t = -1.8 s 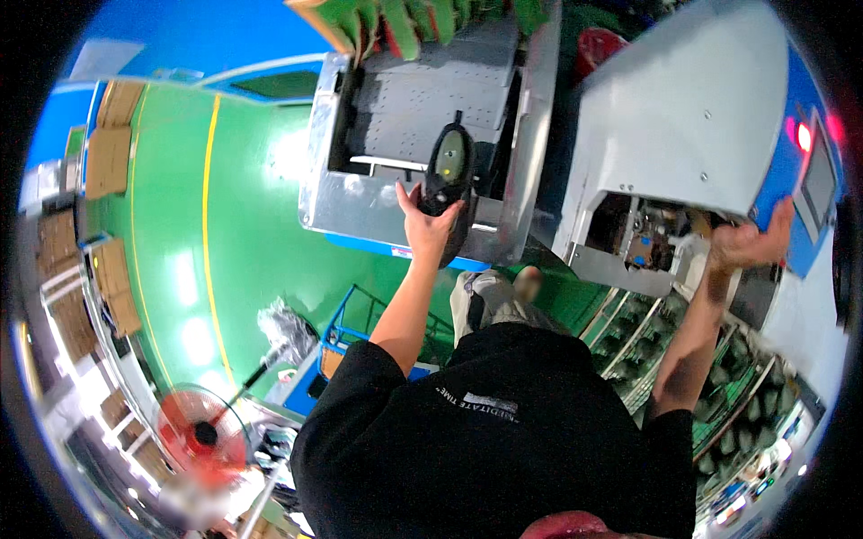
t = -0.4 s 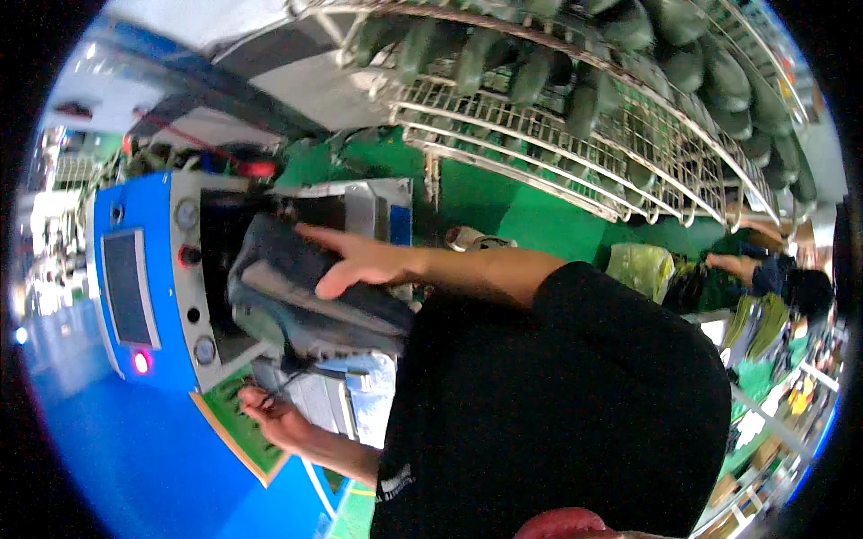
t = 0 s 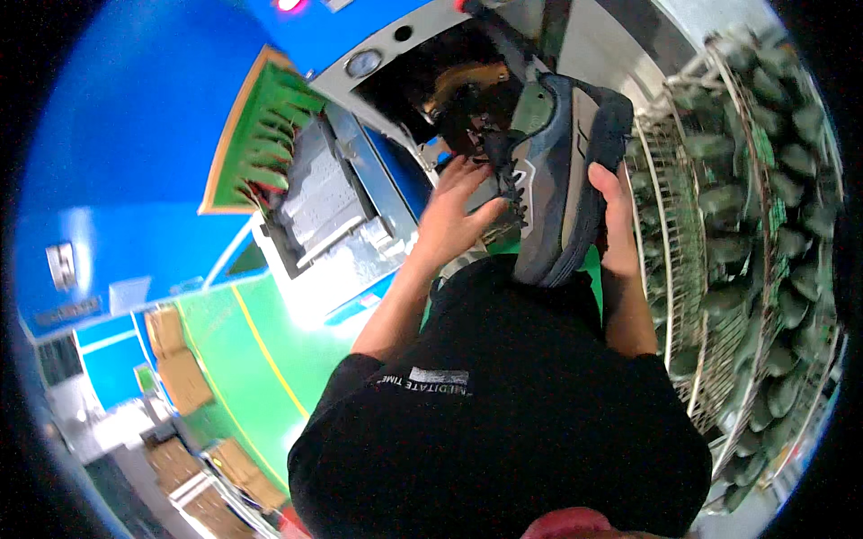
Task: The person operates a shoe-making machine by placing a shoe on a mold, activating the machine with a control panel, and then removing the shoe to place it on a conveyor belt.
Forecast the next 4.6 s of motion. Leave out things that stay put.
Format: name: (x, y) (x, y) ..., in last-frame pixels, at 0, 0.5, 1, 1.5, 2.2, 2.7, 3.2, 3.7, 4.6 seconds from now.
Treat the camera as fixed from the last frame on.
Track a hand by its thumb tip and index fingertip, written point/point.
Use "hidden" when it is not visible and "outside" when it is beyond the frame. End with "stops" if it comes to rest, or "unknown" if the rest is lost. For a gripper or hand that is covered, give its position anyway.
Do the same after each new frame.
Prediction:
black and grey sneaker: (566, 178) (532, 166) (528, 162) (526, 164) (532, 168) (562, 182) (541, 148) (518, 141) (497, 122)
green shoe last: (534, 110) (477, 116) (476, 114) (472, 111) (476, 111) (520, 119) (489, 126) hidden hidden
left hand: (497, 207)/(482, 169) (439, 179)/(436, 170) (441, 199)/(444, 184) (465, 198)/(454, 172) (464, 181)/(460, 172) (475, 167)/(478, 157) (518, 200)/(509, 179) (513, 177)/(524, 193) (485, 211)/(490, 216)
right hand: (594, 169)/(591, 142) (558, 157)/(562, 113) (549, 149)/(555, 119) (547, 142)/(548, 113) (553, 147)/(559, 111) (594, 141)/(563, 145) (529, 121)/(548, 76) (483, 139)/(485, 74) (471, 128)/(482, 69)

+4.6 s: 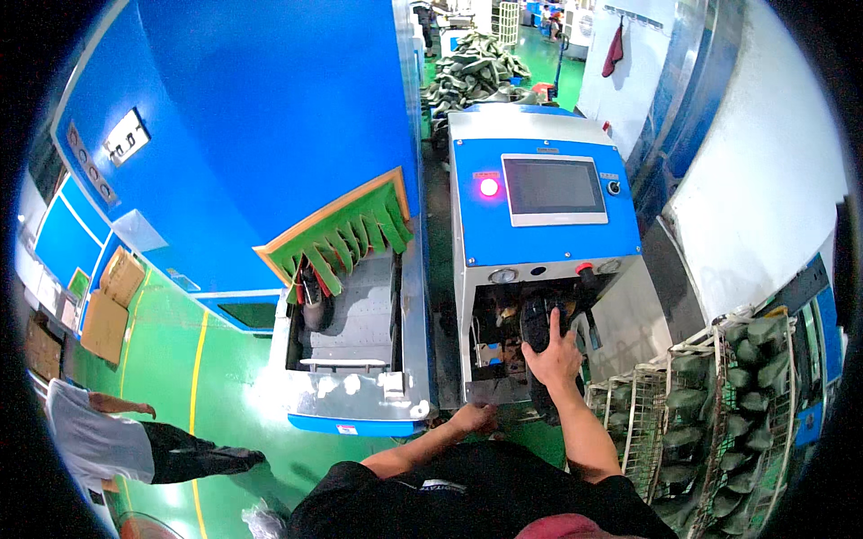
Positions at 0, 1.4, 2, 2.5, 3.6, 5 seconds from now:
black and grey sneaker: (542, 348) (474, 427) (518, 475) (507, 488) (338, 390) (289, 384)
green shoe last: hidden (566, 410) outside hidden hidden hidden
black and grey sneaker: (316, 305) (316, 305) hidden hidden hidden (328, 291)
left hand: (495, 408)/(493, 413) (482, 405)/(481, 413) (545, 467)/(540, 471) (548, 488)/(541, 482) (296, 399)/(315, 391) (337, 295)/(314, 301)
right hand: (526, 346)/(557, 308) (556, 438)/(568, 428) outside outside (525, 451)/(521, 456) (489, 281)/(513, 248)

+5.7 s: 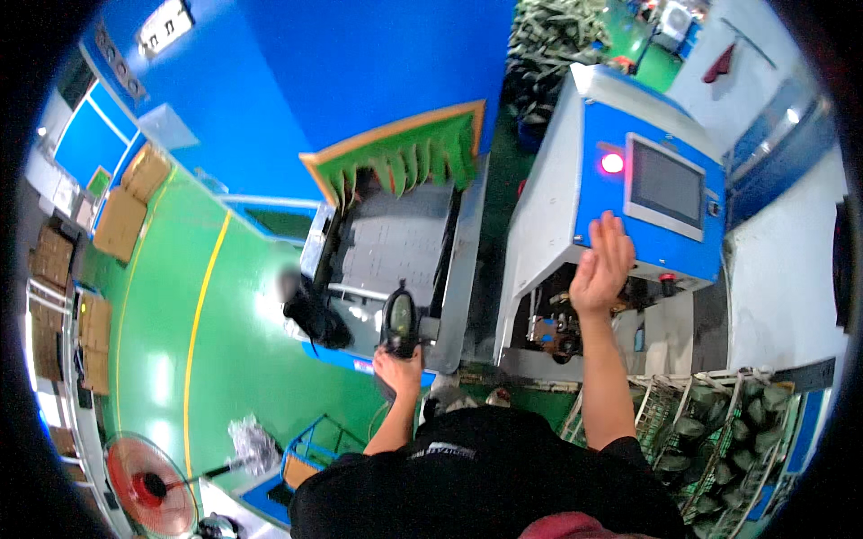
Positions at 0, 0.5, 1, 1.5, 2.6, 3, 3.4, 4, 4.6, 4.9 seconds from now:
black and grey sneaker: (399, 334) (401, 344) (523, 363) (581, 384) (608, 401) (602, 398) (598, 390) (631, 396) (604, 413) (601, 407)
green shoe last: (401, 315) (376, 314) (487, 316) (568, 324) (627, 333) (599, 325) (600, 318) (626, 336) (601, 361) (588, 362)
left hand: (415, 346)/(382, 344) (394, 347)/(387, 339) (488, 390)/(479, 341) (525, 339)/(541, 333) (564, 378)/(567, 360) (518, 283)/(514, 270) (548, 370)/(553, 359) (584, 392)/(580, 388) (574, 366)/(571, 369) (556, 408)/(557, 396)
right hand: (590, 250)/(594, 225) (515, 407)/(513, 380) (537, 410)/(567, 331) (614, 385)/(607, 354) (640, 401)/(625, 376) (622, 389)/(611, 374) (623, 383)/(620, 365) (654, 395)/(645, 372) (633, 400)/(619, 386) (626, 390)/(621, 374)

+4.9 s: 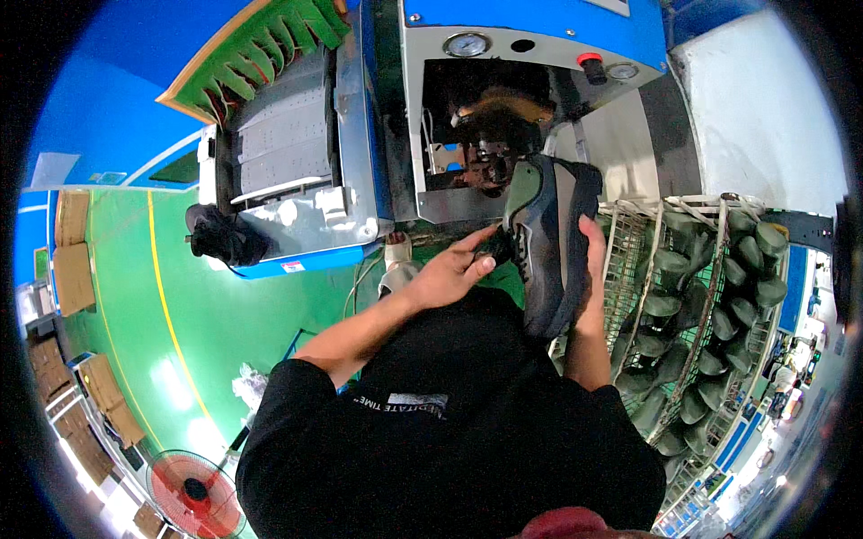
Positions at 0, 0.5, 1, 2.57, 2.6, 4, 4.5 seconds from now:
black and grey sneaker: (553, 243) (549, 186) (529, 185) (486, 323) (482, 319) (482, 309) (449, 308)
green shoe last: (522, 189) (508, 147) hidden (513, 194) (513, 194) hidden hidden
left hand: (490, 253)/(493, 237) (502, 207)/(503, 225) (479, 208)/(489, 219) (483, 274)/(490, 288) (477, 276)/(482, 288) (494, 291)/(485, 290) (436, 290)/(440, 287)
right hand: (581, 218)/(571, 199) (539, 155)/(576, 116) (508, 162)/(550, 113) (531, 288)/(565, 263) (527, 273)/(553, 248) (523, 397)/(529, 392) (494, 364)/(492, 367)

